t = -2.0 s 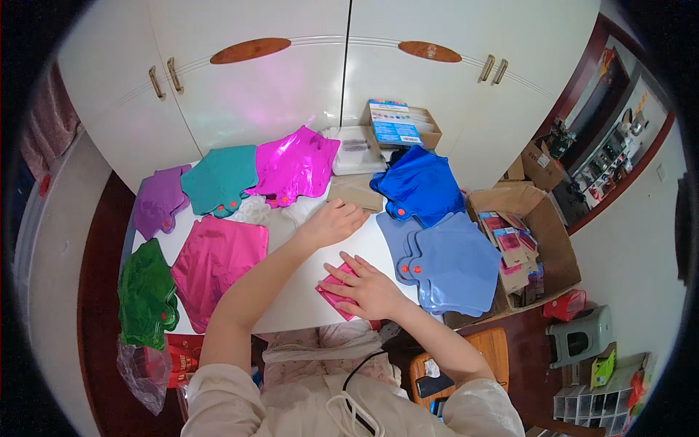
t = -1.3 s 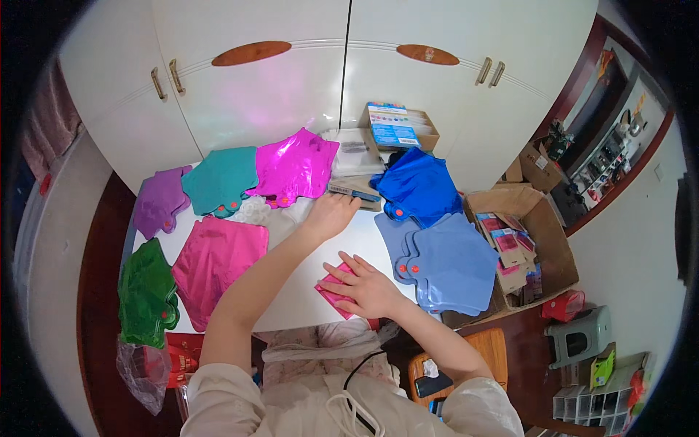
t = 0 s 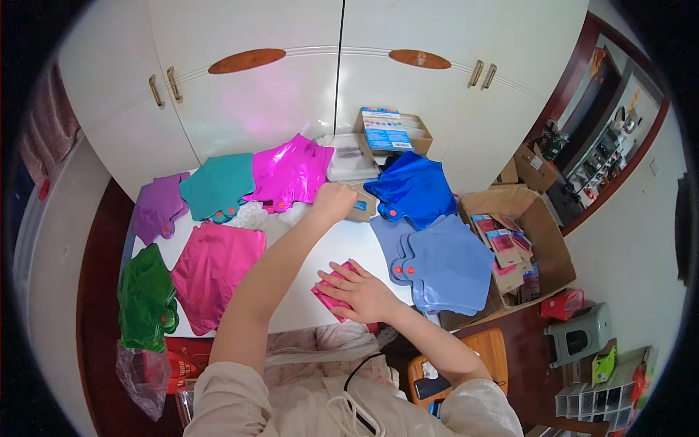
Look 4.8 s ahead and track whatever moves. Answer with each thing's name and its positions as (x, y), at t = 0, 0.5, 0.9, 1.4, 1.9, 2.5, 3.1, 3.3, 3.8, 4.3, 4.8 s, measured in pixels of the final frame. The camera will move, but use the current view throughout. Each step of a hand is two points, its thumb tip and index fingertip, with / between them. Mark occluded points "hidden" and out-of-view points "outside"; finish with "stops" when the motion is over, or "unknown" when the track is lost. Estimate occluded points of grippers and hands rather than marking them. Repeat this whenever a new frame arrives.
folded pink foil balloon: hidden (336, 291) (339, 302) (344, 286) (306, 285) (312, 287) (312, 286) (316, 283) (320, 285) stops
brown backing card with blue barcode flap: (356, 202) (350, 201) (334, 233) (308, 277) (313, 275) (317, 277) (317, 279) (314, 278) (322, 281) stops
left hand: (344, 199)/(345, 200) (353, 224)/(350, 218) (315, 264)/(317, 262) (288, 314)/(290, 306) (302, 330)/(294, 308) (312, 337)/(311, 303) (311, 341)/(314, 306) (323, 345)/(322, 307) (345, 346)/(344, 304) stops

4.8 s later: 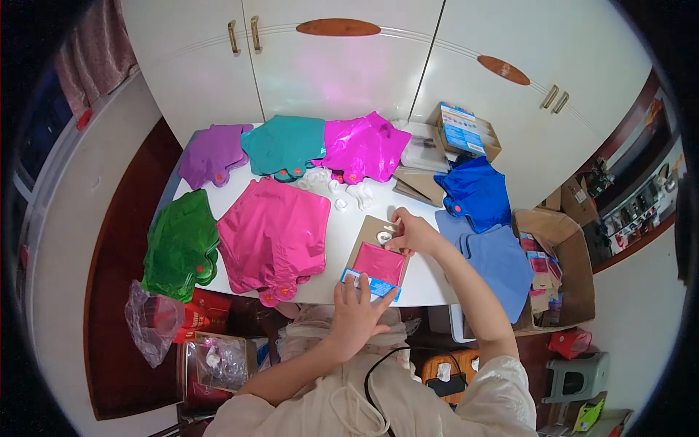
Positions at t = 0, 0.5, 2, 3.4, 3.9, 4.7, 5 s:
clear plastic bag with printed warning: hidden hidden hidden (420, 149) (422, 181) (421, 198) (420, 202)
clear plastic bag with printed warning: hidden hidden hidden hidden (421, 166) (422, 190) (421, 195)
left hand: (386, 327)/(397, 289) (385, 326)/(396, 289) (372, 297)/(381, 281) (381, 288)/(378, 283) (380, 289)/(378, 285) (365, 289)/(366, 284) (365, 283)/(365, 280)
right hand: (388, 248)/(395, 227) (390, 247)/(393, 232) (362, 248)/(362, 233) (427, 170)/(428, 172) (424, 219)/(424, 217) (422, 235)/(425, 232) (421, 235)/(426, 235)

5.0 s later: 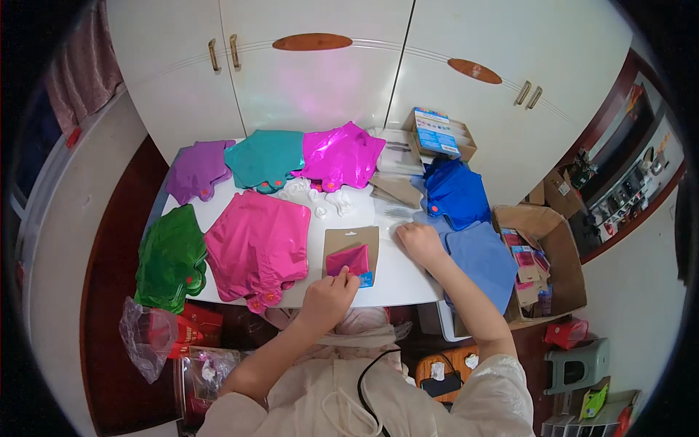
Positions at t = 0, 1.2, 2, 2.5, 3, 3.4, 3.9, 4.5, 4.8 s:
folded pink foil balloon: (348, 262) (362, 269) (366, 256) (375, 253) (348, 244) (292, 257) (325, 253) (344, 257) (355, 261)
brown backing card with blue barcode flap: (351, 258) (363, 263) (368, 248) (377, 245) (351, 237) (295, 250) (328, 244) (344, 248) (353, 248)
clear plastic bag with printed warning: (398, 205) (381, 218) (376, 226) (379, 226) (353, 224) (299, 225) (328, 230) (345, 235) (354, 235)
clear plastic bag with printed warning: (398, 199) hidden hidden hidden (389, 226) stops
left hand: (346, 286)/(347, 282) (363, 294)/(360, 289) (368, 280)/(367, 277) (369, 284)/(372, 271) (338, 274)/(341, 261) (284, 297)/(282, 279) (319, 286)/(320, 272) (345, 295)/(349, 275) (332, 284)/(327, 271)
right hand: (401, 237)/(405, 236) (372, 251)/(372, 249) (385, 256)/(382, 248) (397, 273)/(379, 262) (371, 276)/(367, 260) (347, 208)/(352, 202) (360, 245)/(354, 219) (364, 284)/(358, 273) (380, 285)/(371, 278)

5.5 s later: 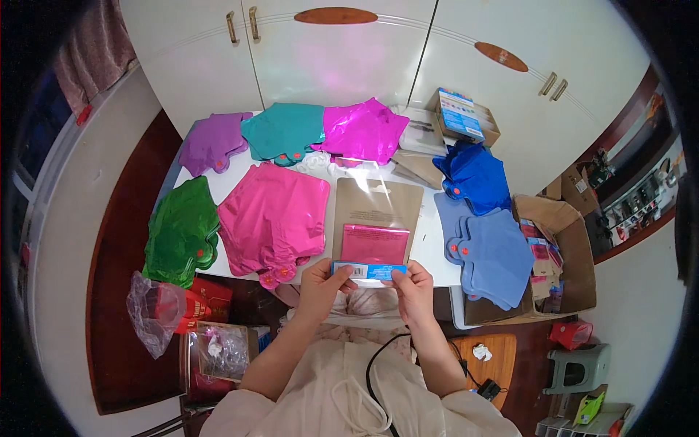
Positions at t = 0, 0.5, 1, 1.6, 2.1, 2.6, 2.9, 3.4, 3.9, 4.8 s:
folded pink foil balloon: (375, 245) (377, 249) (375, 249) (376, 249) (369, 247) (362, 254) (361, 255) (358, 254) (356, 250) (346, 285)
brown backing card with blue barcode flap: (376, 229) (378, 233) (376, 234) (377, 235) (370, 233) (360, 239) (360, 240) (356, 240) (355, 234) (353, 275)
clear plastic bag with printed warning: (377, 217) (378, 223) (376, 228) (377, 228) (370, 230) (360, 236) (360, 236) (356, 238) (355, 234) (353, 275)
left hand: (349, 266)/(351, 267) (365, 268)/(355, 262) (344, 260)/(350, 268) (349, 272)/(347, 273) (345, 272)/(339, 269) (355, 280)/(345, 263) (351, 281)/(345, 266) (351, 281)/(345, 268) (347, 276)/(344, 269) (317, 296)/(321, 280)
right hand: (393, 270)/(391, 264) (381, 266)/(392, 263) (389, 266)/(393, 268) (395, 270)/(394, 277) (390, 274)/(385, 270) (395, 271)/(381, 271) (401, 272)/(385, 277) (388, 275)/(382, 273) (380, 281)/(378, 271) (407, 259)/(401, 257)

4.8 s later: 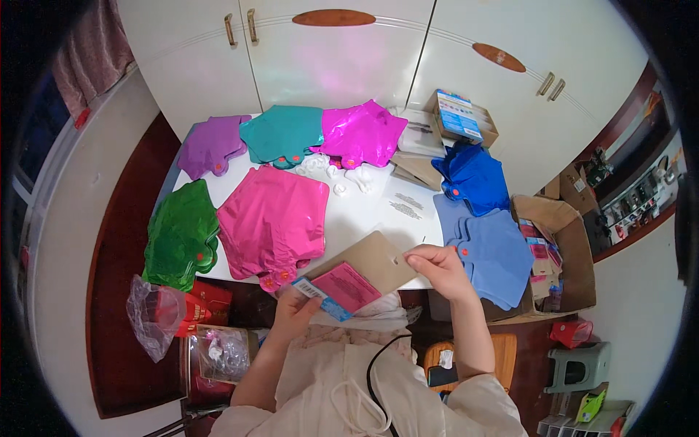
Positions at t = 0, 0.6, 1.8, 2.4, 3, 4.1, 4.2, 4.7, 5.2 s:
folded pink foil balloon: (346, 287) (344, 298) (370, 261) (368, 256) stops
brown backing card with blue barcode flap: (354, 277) (355, 287) (372, 254) (368, 250) stops
clear plastic bag with printed warning: (354, 277) (355, 287) (371, 257) (368, 253) stops
left hand: (318, 298)/(322, 283) (322, 307)/(325, 301) (341, 290)/(343, 263) (352, 286)/(363, 271) (357, 280)/(366, 266) (354, 277)/(354, 275) stops
right hand: (408, 261)/(401, 258) (404, 271)/(402, 269) (388, 221)/(388, 217) (379, 239)/(374, 231) (425, 169)/(426, 166) (371, 358)/(364, 320) (366, 351)/(363, 316) (386, 309)/(391, 288) (393, 286)/(391, 270)

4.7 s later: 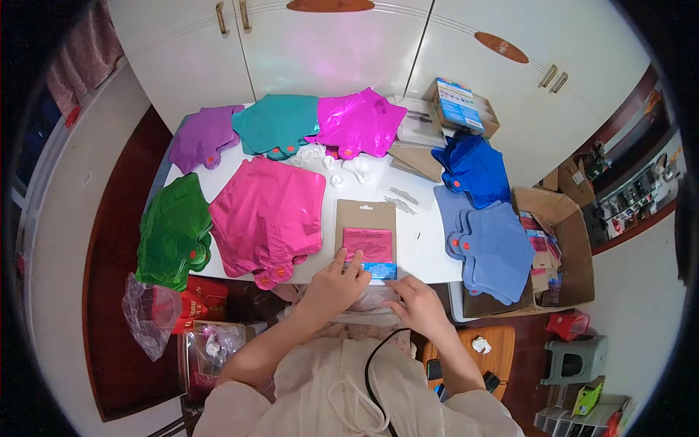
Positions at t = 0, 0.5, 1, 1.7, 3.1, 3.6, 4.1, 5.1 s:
folded pink foil balloon: (368, 246) (367, 245) (365, 243) (365, 227) (362, 229) (363, 235) stops
brown backing card with blue barcode flap: (367, 239) (366, 239) (364, 238) (363, 222) (361, 224) (362, 230) stops
clear plastic bag with printed warning: (367, 241) (366, 242) (364, 240) (363, 224) (361, 226) (362, 232) stops
left hand: (357, 275)/(355, 273) (356, 277)/(354, 274) (367, 295)/(370, 285) (388, 274)/(394, 265) (393, 272)/(399, 266) (291, 260)/(284, 257) (330, 287)/(340, 270) (344, 266)/(321, 236)
right hand: (385, 305)/(390, 283) (392, 281)/(390, 264) (400, 275)/(390, 265) (407, 260)/(390, 250) (407, 263)/(388, 250) (400, 279)/(389, 256) (394, 281)/(392, 266) (388, 262)/(393, 245)

